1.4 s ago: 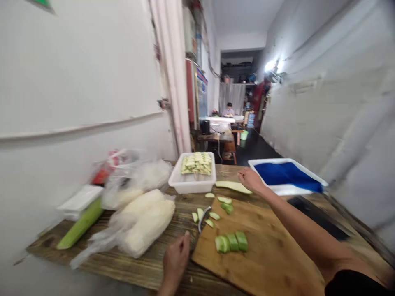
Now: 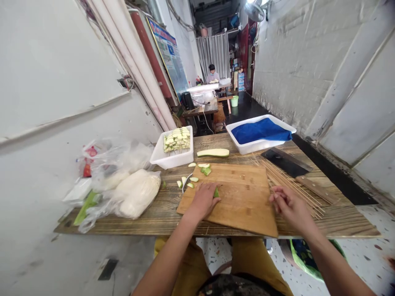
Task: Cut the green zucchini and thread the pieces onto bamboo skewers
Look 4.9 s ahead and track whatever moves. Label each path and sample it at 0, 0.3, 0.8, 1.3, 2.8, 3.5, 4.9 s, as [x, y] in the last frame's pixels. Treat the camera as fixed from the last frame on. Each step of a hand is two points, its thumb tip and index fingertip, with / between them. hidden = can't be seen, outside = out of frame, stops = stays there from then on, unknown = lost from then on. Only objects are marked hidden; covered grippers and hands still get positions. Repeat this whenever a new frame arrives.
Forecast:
thin bamboo skewer: [272, 190] [255, 199] [255, 195] [223, 211] [222, 215] [222, 218] [241, 202]
half-moon zucchini slice: [217, 193] [218, 194] [219, 185] [201, 185] [205, 189] [207, 187] [239, 195]
half-moon zucchini slice: [215, 193] [215, 193] [215, 193] [215, 193] [215, 193] [215, 193] [215, 183]
left hand: [219, 197]/[220, 185] [220, 197]/[221, 185] [222, 192]/[220, 177] [198, 185]/[200, 180] [202, 187]/[206, 187] [203, 182]/[206, 184] [217, 188]/[215, 176]
right hand: [274, 194]/[271, 190] [256, 202]/[252, 201] [257, 199]/[252, 197] [230, 221]/[223, 217] [223, 221]/[217, 221] [219, 218]/[214, 221] [241, 202]/[238, 208]

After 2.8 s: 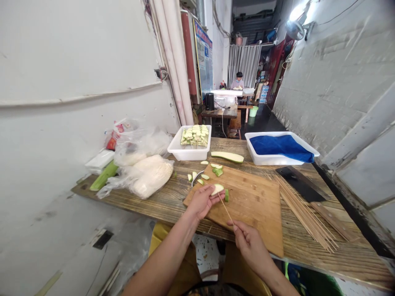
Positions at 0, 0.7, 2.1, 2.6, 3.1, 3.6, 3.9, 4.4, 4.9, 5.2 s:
thin bamboo skewer: [231, 219] [230, 222] [252, 211] [234, 219] stops
half-moon zucchini slice: [217, 189] [219, 188] [250, 204] [233, 216] stops
half-moon zucchini slice: [226, 195] [226, 195] [230, 185] [215, 183] [214, 184] [216, 185] stops
left hand: [215, 186]/[219, 187] [217, 182]/[220, 184] [230, 191]/[230, 179] [211, 181]/[215, 180] [212, 181]/[215, 180] [213, 182]/[216, 180] [213, 182]/[217, 180] stops
right hand: [233, 225]/[224, 224] [228, 221]/[220, 223] [252, 211]/[246, 217] [235, 223]/[232, 233] stops

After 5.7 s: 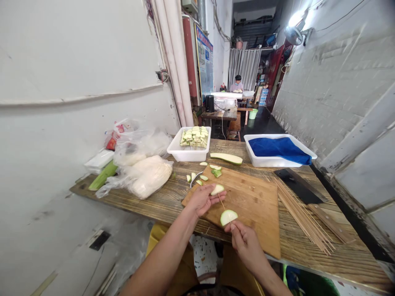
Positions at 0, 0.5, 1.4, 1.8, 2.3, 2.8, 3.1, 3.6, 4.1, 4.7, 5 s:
thin bamboo skewer: [230, 220] [230, 220] [231, 213] [253, 207] [252, 209] [251, 209] [250, 210] [250, 210] [249, 210] [248, 211] [238, 222]
half-moon zucchini slice: [228, 217] [228, 217] [230, 209] [252, 202] [251, 203] [250, 204] [249, 205] [249, 205] [248, 205] [246, 206] [237, 218]
half-moon zucchini slice: [217, 189] [219, 191] [228, 199] [251, 193] [249, 194] [248, 194] [246, 195] [246, 195] [246, 196] [243, 196] [232, 207]
half-moon zucchini slice: hidden hidden [216, 195] [216, 195] [216, 195] [216, 195] [216, 195] [218, 194] [220, 184] [213, 177] [215, 183]
half-moon zucchini slice: hidden hidden [209, 196] [209, 196] [209, 196] [209, 196] [211, 198] [213, 201] [215, 205] [200, 222] [200, 222]
left hand: [216, 186]/[218, 187] [217, 188]/[219, 188] [226, 194]/[231, 196] [213, 186]/[212, 179] [221, 202]/[223, 189] [214, 179]/[217, 173] [220, 176]/[221, 172] [220, 204]/[221, 191] [221, 191]/[223, 177] [211, 178]/[212, 173] [212, 182]/[214, 181]
right hand: [230, 223]/[226, 234] [229, 224]/[225, 232] [230, 216]/[226, 223] [253, 209]/[249, 214] [252, 210]/[247, 215] [251, 212]/[246, 217] [251, 213]/[246, 218] [251, 212]/[245, 218] [250, 213]/[245, 218] [248, 214]/[244, 219] [241, 226]/[236, 233]

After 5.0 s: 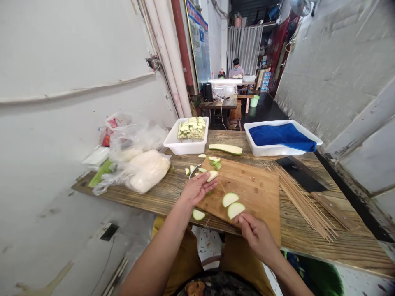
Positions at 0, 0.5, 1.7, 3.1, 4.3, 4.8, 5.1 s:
thin bamboo skewer: [237, 214] [234, 215] [232, 214] [229, 210] [243, 200] [244, 201] [240, 206]
half-moon zucchini slice: [236, 210] [233, 212] [231, 211] [227, 206] [242, 196] [243, 197] [239, 203]
half-moon zucchini slice: [230, 199] [227, 201] [225, 201] [225, 195] [239, 187] [239, 188] [234, 192]
half-moon zucchini slice: [212, 175] [214, 177] [216, 183] [222, 187] [234, 180] [234, 180] [230, 184]
left hand: [209, 174]/[212, 173] [211, 175]/[214, 175] [216, 180]/[217, 180] [222, 179]/[224, 183] [202, 193]/[205, 181] [203, 189]/[203, 178] [205, 181]/[203, 178]
right hand: [239, 218]/[235, 225] [236, 220]/[232, 228] [233, 218]/[230, 228] [227, 213]/[223, 222] [243, 204]/[240, 209] [244, 204]/[240, 209] [241, 211]/[237, 216]

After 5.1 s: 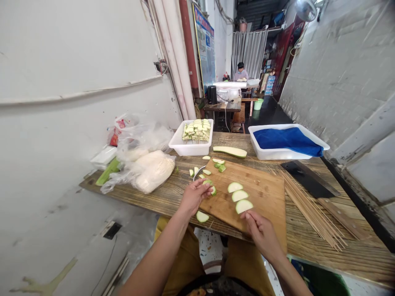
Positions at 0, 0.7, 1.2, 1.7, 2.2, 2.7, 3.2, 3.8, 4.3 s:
thin bamboo skewer: [245, 210] [233, 218] [231, 217] [230, 217] [231, 217] [231, 218] [225, 201] [224, 204] [226, 206]
half-moon zucchini slice: [244, 206] [232, 216] [230, 216] [228, 215] [230, 216] [230, 215] [224, 196] [224, 197] [228, 197]
half-moon zucchini slice: [239, 196] [226, 206] [224, 205] [223, 205] [225, 205] [225, 205] [223, 185] [220, 187] [223, 186]
half-moon zucchini slice: [235, 187] [221, 197] [219, 197] [217, 196] [220, 197] [221, 196] [219, 177] [217, 178] [220, 178]
small zucchini slice: [207, 184] [213, 184] [211, 184] [210, 185] [215, 187] [217, 189] [215, 169] [213, 170] [217, 170]
left hand: [210, 183]/[208, 180] [212, 183]/[213, 181] [211, 182]/[212, 180] [210, 183]/[212, 181] [216, 186]/[216, 183] [220, 187]/[219, 186] [221, 182]/[225, 180] [225, 189]/[228, 188] [229, 190]/[233, 190]
right hand: [246, 215]/[242, 221] [235, 225]/[231, 233] [233, 223]/[229, 232] [232, 223]/[228, 231] [232, 223]/[228, 232] [232, 223]/[228, 232] [226, 205]/[221, 211] [224, 213]/[218, 218] [226, 212]/[219, 215]

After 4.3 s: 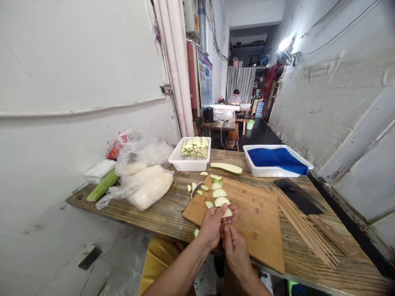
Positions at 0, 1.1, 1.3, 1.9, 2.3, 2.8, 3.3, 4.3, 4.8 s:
thin bamboo skewer: [225, 222] [229, 217] [230, 217] [227, 223] [226, 227] [227, 227] [225, 230] [223, 233] [222, 225]
half-moon zucchini slice: [226, 212] [226, 218] [227, 217] [226, 217] [226, 219] [227, 219] [224, 223] [222, 226] [221, 220]
half-moon zucchini slice: [222, 201] [226, 200] [226, 200] [225, 203] [225, 207] [225, 207] [222, 211] [218, 214] [217, 210]
half-moon zucchini slice: [219, 193] [223, 191] [224, 190] [221, 193] [221, 196] [220, 197] [219, 200] [215, 203] [214, 201]
small zucchini slice: [217, 186] [220, 184] [221, 183] [217, 185] [217, 188] [216, 188] [213, 192] [212, 195] [207, 193]
left hand: [229, 204]/[231, 206] [237, 211]/[242, 217] [237, 210]/[240, 216] [219, 197]/[227, 199] [227, 198]/[229, 201] [224, 199]/[229, 202] [221, 193]/[224, 196] [213, 187]/[217, 191] [208, 193]/[212, 186]
right hand: [225, 227]/[218, 232] [232, 229]/[223, 221] [231, 230]/[224, 221] [228, 233]/[222, 240] [227, 238]/[223, 248] [228, 237]/[224, 246] [227, 238]/[223, 247] [226, 241]/[222, 250] [224, 233]/[219, 233]

